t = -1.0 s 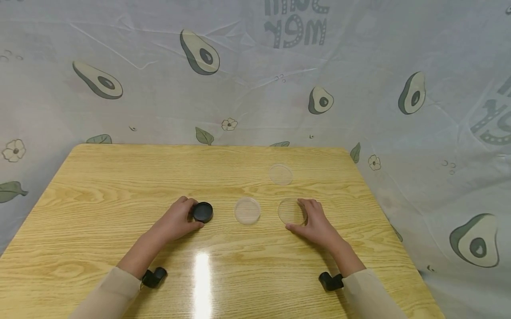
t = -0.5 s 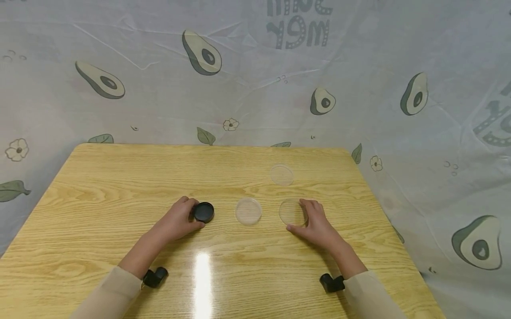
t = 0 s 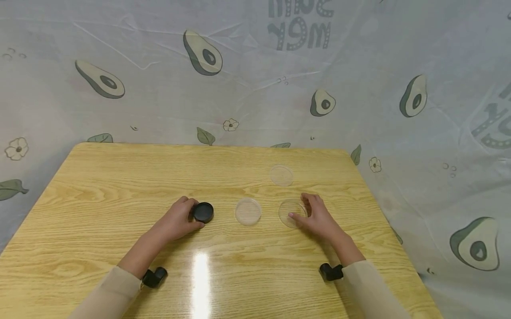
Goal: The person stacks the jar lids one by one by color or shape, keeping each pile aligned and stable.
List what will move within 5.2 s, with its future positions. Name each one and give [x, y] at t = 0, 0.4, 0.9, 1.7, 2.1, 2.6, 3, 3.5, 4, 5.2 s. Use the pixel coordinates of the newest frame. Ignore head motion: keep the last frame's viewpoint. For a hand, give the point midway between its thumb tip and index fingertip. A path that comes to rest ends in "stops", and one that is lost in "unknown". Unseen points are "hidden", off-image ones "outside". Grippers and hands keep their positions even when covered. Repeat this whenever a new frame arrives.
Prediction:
translucent round jar lid: [281, 175] [281, 175] [281, 175] [280, 175] [279, 175] [280, 176] [281, 178] [283, 186] [288, 200] [293, 212]
right hand: [301, 204] [300, 190] [295, 179] [287, 175] [288, 176] [288, 176] [289, 178] [291, 187] [297, 201] [302, 214]

